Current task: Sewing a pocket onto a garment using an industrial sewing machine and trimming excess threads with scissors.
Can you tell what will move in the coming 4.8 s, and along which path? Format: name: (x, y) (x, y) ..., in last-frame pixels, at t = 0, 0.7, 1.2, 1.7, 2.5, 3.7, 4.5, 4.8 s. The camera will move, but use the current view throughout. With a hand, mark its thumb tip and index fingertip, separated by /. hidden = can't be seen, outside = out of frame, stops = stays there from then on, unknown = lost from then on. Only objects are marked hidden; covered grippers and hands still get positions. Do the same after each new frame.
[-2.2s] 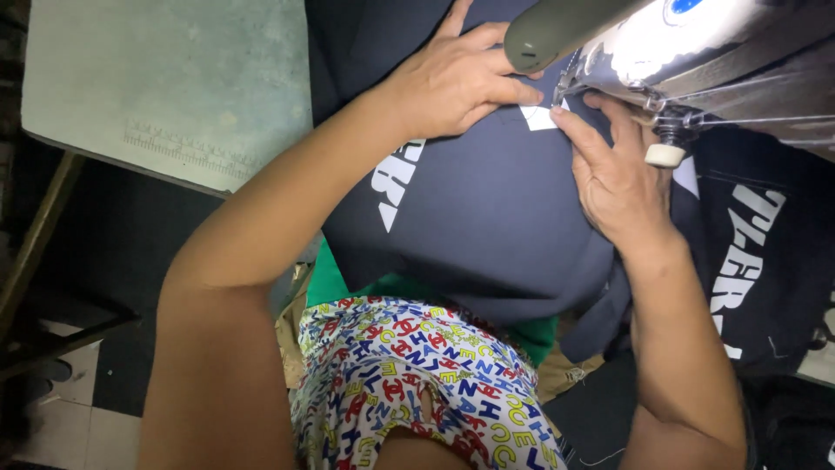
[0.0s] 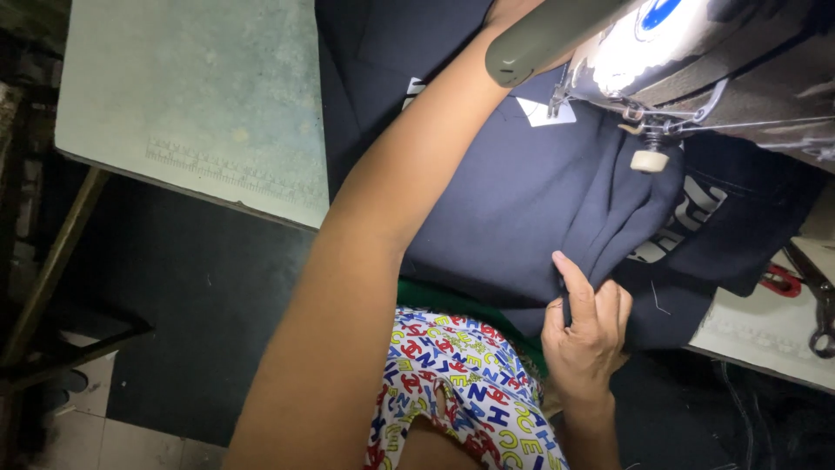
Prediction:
dark navy garment with white lettering and pocket: (535, 176) (532, 174) (443, 168) (459, 201) (446, 158) (450, 155) (442, 161) (412, 163)
right hand: (573, 294)/(561, 256) (601, 286)/(581, 246) (628, 173)/(661, 149) (627, 206)/(623, 192) (519, 173)/(520, 164) (528, 213)/(517, 197) (539, 226)/(526, 215) (533, 229)/(522, 217)

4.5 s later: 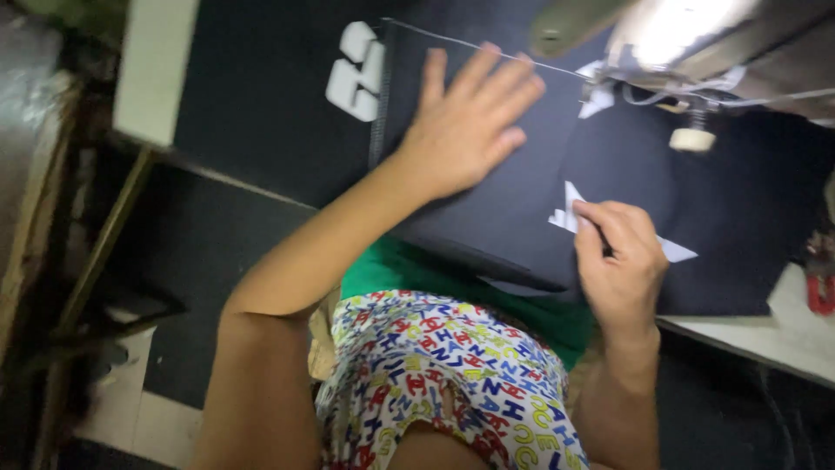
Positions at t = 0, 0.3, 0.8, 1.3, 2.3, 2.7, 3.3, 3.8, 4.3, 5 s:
dark navy garment with white lettering and pocket: (489, 150) (459, 152) (461, 137) (478, 146) (485, 141) (488, 122) (483, 129) (500, 133) (497, 133) (490, 129)
left hand: (513, 136)/(531, 82) (339, 41)/outside (487, 201)/(495, 202) (503, 172)/(517, 169) (531, 209)/(543, 158) (538, 180)/(547, 145) (385, 96)/(406, 66) (490, 79)/(486, 14) (556, 157)/(596, 117) (561, 174)/(593, 148)
right hand: (589, 217)/(575, 206) (581, 221)/(571, 208) (591, 227)/(585, 214) (567, 225)/(561, 211) (648, 233)/(666, 216) (663, 211)/(686, 192) (663, 214)/(678, 197) (648, 203)/(673, 175) (567, 195)/(583, 188) (554, 205)/(563, 196)

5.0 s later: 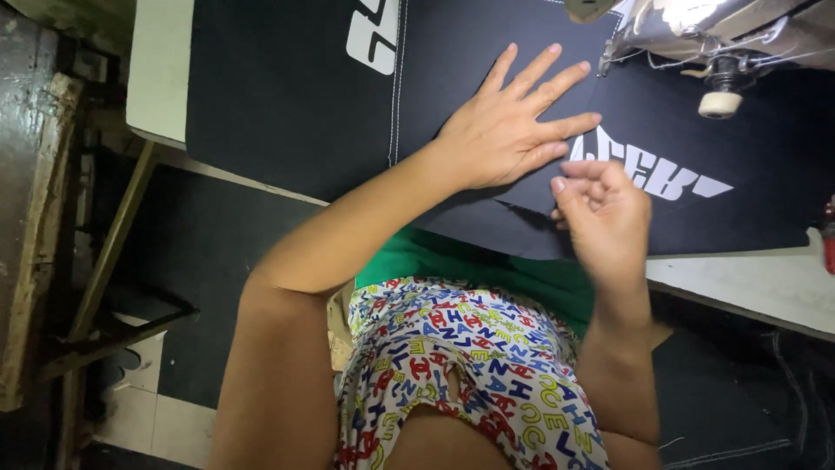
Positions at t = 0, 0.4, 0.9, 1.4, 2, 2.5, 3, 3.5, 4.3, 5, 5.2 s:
dark navy garment with white lettering and pocket: (489, 104) (494, 103) (491, 87) (489, 94) (486, 86) (468, 100) (470, 102) (465, 94) (471, 95) stops
left hand: (566, 148)/(598, 118) (552, 161)/(585, 132) (563, 137)/(597, 110) (560, 128)/(588, 114) (520, 157)/(531, 165) (343, 111)/(370, 105) (411, 140)/(410, 120) (537, 88)/(564, 68) (543, 94)/(582, 53) (531, 133)/(558, 141) (533, 135)/(554, 143)
right hand: (559, 180)/(568, 171) (643, 201)/(653, 180) (661, 188)/(670, 160) (574, 155)/(602, 143) (564, 163)/(566, 164) (556, 166)/(557, 166) (548, 175)/(554, 148) (587, 153)/(588, 133) (549, 132)/(603, 85) (590, 158)/(589, 152) (560, 155)/(591, 142)

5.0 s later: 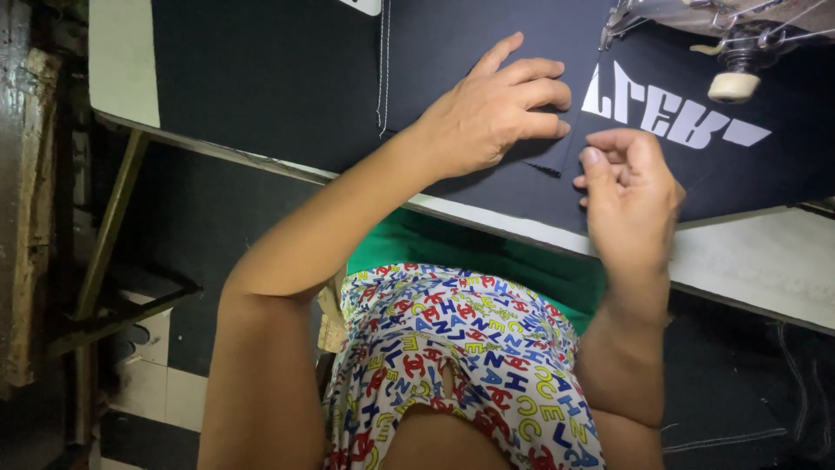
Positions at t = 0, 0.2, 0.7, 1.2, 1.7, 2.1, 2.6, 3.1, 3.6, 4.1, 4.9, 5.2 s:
left hand: (532, 121)/(560, 130) (533, 124)/(555, 133) (528, 144)/(535, 136) (509, 153)/(519, 125) (510, 150)/(515, 124) (510, 140)/(516, 121) (512, 142)/(508, 127) (502, 126)/(509, 118) (505, 133)/(501, 140) (406, 139)/(410, 105) (376, 117)/(395, 122) (425, 128)/(401, 133)
right hand: (593, 150)/(593, 144) (561, 147)/(595, 133) (568, 157)/(565, 142) (566, 162)/(571, 128) (568, 143)/(571, 137) (573, 144)/(567, 127) (579, 134)/(596, 137) (573, 127)/(583, 137) (567, 137)/(580, 154) (561, 157)/(560, 145) (554, 144)/(551, 141) (560, 160)/(556, 148)

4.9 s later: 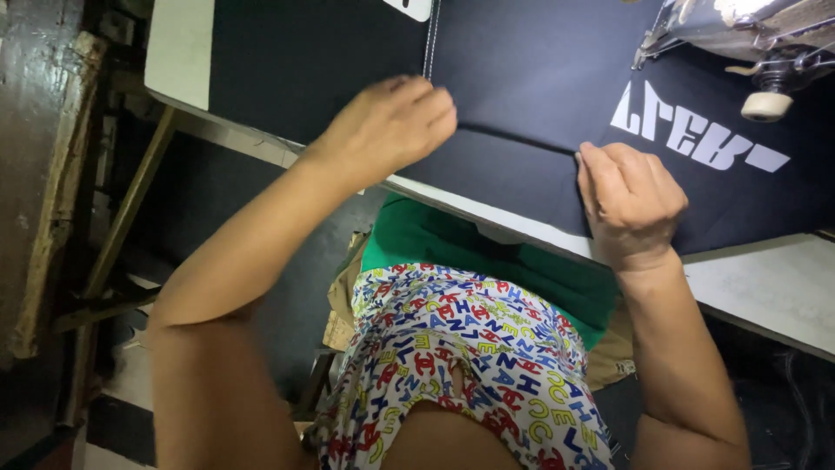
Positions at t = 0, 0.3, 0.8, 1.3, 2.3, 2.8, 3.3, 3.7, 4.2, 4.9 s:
dark navy garment with white lettering and pocket: (509, 98) (512, 96) (515, 82) (519, 85) (513, 88) (512, 91) (516, 93) stops
left hand: (419, 115)/(437, 120) (465, 128)/(442, 131) (586, 154)/(577, 150) (583, 104)/(604, 95) (586, 138)/(596, 149) (578, 143)/(570, 143) (568, 169)/(573, 140) (568, 138)/(587, 154) (561, 153)/(572, 162) (564, 159)/(569, 142)
right hand: (589, 151)/(586, 148) (592, 167)/(590, 155) (644, 154)/(626, 142) (651, 147)/(632, 133) (615, 156)/(621, 150) (596, 159)/(596, 154) (589, 188)/(598, 150) (628, 185)/(602, 175) (603, 152)/(606, 147) (597, 162)/(601, 155)

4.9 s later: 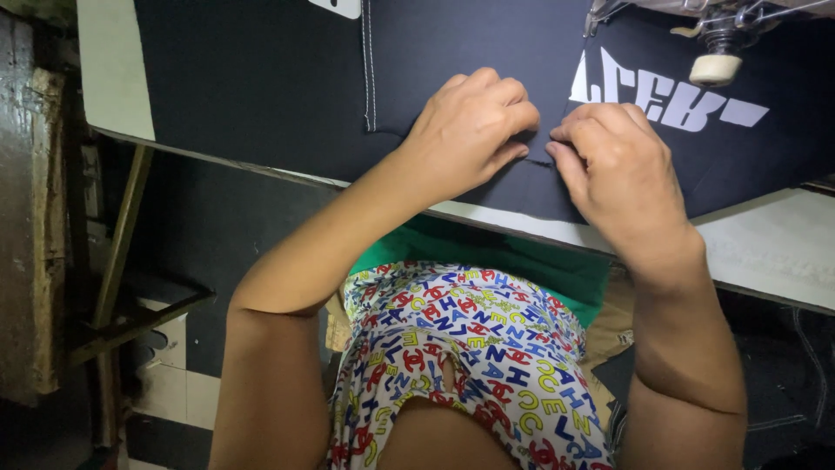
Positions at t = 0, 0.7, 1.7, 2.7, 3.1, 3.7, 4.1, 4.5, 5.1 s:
dark navy garment with white lettering and pocket: (463, 85) (461, 86) (464, 76) (466, 86) (462, 79) (474, 45) (462, 55) stops
left hand: (523, 146)/(524, 128) (514, 146)/(522, 121) (513, 137)/(508, 136) (537, 126)/(562, 129) (530, 124)/(539, 134) (550, 95)/(551, 98) (551, 91)/(551, 93) (559, 92)/(552, 83) (551, 88)/(542, 90)
right hand: (555, 147)/(558, 138) (560, 147)/(559, 129) (557, 137)/(551, 132) (608, 133)/(574, 126) (560, 145)/(558, 139) (601, 140)/(578, 102) (602, 121)/(609, 83) (581, 94)/(580, 76) (573, 129)/(573, 96)

